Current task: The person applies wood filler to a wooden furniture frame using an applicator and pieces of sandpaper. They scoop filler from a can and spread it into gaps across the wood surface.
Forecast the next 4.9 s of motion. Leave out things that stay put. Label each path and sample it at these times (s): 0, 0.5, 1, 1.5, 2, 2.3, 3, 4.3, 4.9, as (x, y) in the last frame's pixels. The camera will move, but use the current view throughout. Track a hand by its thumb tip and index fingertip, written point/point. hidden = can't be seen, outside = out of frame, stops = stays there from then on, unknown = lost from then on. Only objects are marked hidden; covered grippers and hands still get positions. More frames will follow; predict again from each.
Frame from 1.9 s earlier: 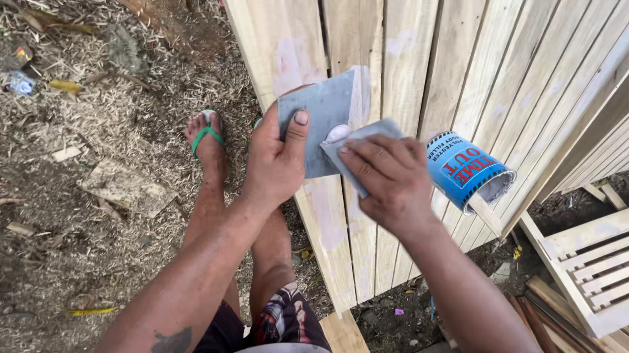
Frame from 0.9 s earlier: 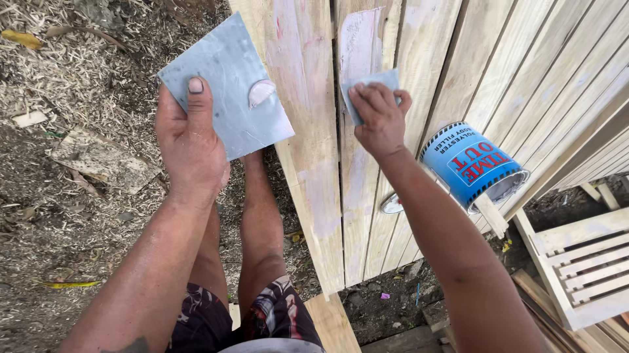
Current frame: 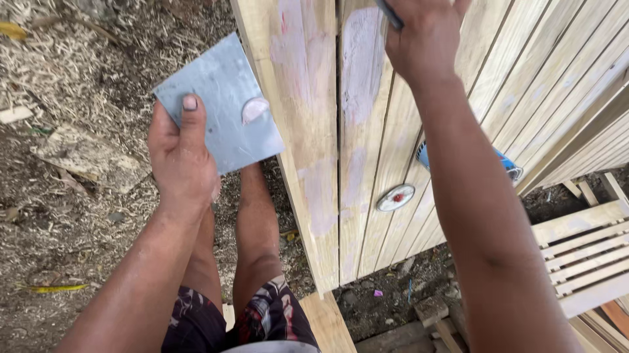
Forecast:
large gray metal filler plate: (218, 104) (246, 107) (316, 125) (327, 132) (313, 74) (286, 81) (274, 83) (293, 96) (318, 107)
small gray metal spreader: (376, 109) (378, 114) (387, 153) (398, 181) (372, 124) (380, 98) (370, 151) (362, 157) (382, 160)
left hand: (187, 100)/(199, 87) (214, 101)/(224, 86) (296, 123)/(296, 107) (315, 125)/(314, 114) (293, 78)/(294, 62) (265, 81)/(270, 64) (252, 83)/(263, 81) (269, 94)/(270, 82) (298, 107)/(295, 87)

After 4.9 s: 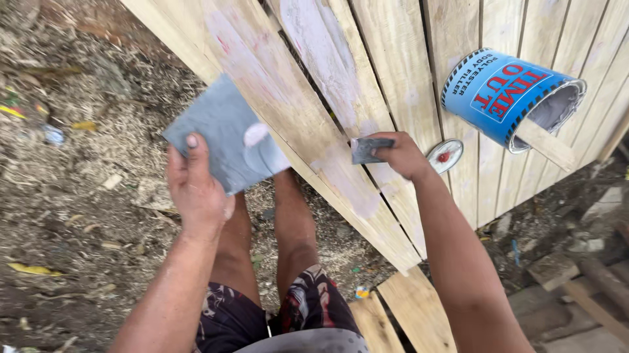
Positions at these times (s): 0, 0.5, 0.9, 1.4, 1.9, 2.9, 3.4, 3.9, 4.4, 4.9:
large gray metal filler plate: (226, 135) (315, 150) (321, 108) (158, 39) (154, 58) (192, 56) (184, 51) outside outside outside
small gray metal spreader: (371, 150) (371, 184) (382, 142) (319, 13) (333, 20) (343, 85) (358, 100) outside outside outside
left hand: (193, 145)/(202, 125) (284, 138)/(291, 111) (303, 88)/(309, 77) (105, 27)/(127, 20) (96, 35)/(119, 29) (146, 33)/(166, 34) (133, 26)/(155, 28) outside outside outside
right hand: (373, 156)/(365, 144) (382, 201)/(362, 175) (377, 168)/(366, 140) (340, 43)/(324, 9) (338, 44)/(315, 17) (349, 107)/(350, 72) (359, 97)/(366, 89) outside (281, 33)/outside (332, 20)/outside

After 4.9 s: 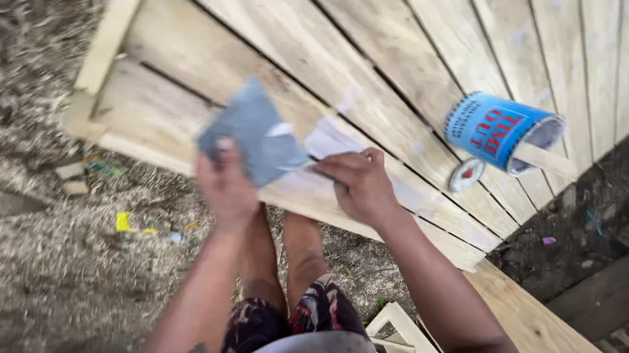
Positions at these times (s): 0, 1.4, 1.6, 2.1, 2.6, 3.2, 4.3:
large gray metal filler plate: (253, 134) outside outside outside outside (398, 54) outside
small gray metal spreader: (322, 167) (439, 11) (419, 22) (425, 26) (453, 34) (432, 111) (508, 8)
left hand: (225, 144)/(227, 125) outside outside outside outside (387, 49)/(380, 37) outside
right hand: (343, 184)/(322, 169) (434, 27)/(443, 5) (423, 38)/(425, 10) (429, 60)/(426, 24) (448, 50)/(438, 34) (432, 127)/(429, 95) (513, 26)/(512, 3)

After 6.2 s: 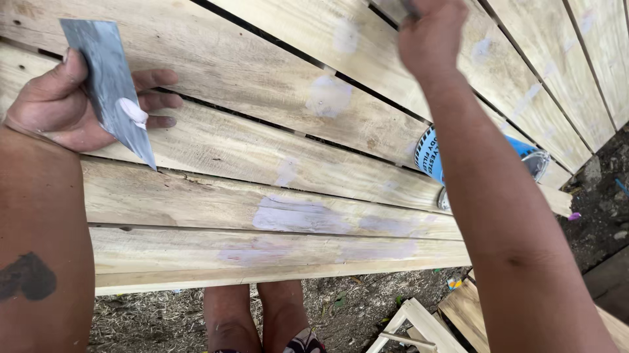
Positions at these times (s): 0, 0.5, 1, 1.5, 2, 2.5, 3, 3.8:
large gray metal filler plate: (110, 86) (107, 92) (115, 96) (207, 91) (257, 75) outside outside outside
small gray metal spreader: (408, 8) outside (395, 3) (412, 15) (364, 128) (429, 19) outside outside
left hand: (72, 57)/(137, 60) (73, 55)/(143, 62) (83, 54)/(153, 65) (179, 70)/(188, 51) (227, 79)/(233, 46) outside outside outside
right hand: (403, 30)/(393, 6) outside unknown

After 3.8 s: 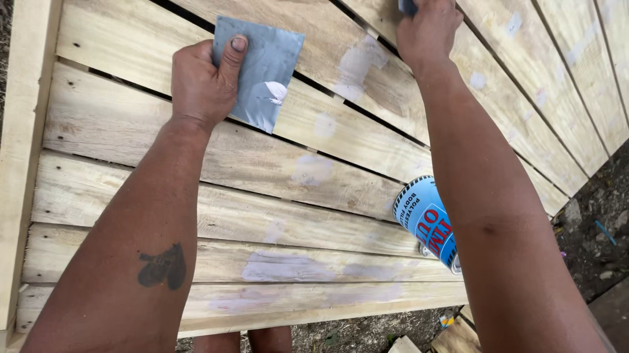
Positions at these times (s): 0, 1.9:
large gray metal filler plate: (255, 74) (254, 61)
small gray metal spreader: (407, 7) (420, 84)
left hand: (246, 36)/(225, 74) (219, 29)/(216, 47)
right hand: (415, 15)/(416, 0) (429, 108)/(427, 77)

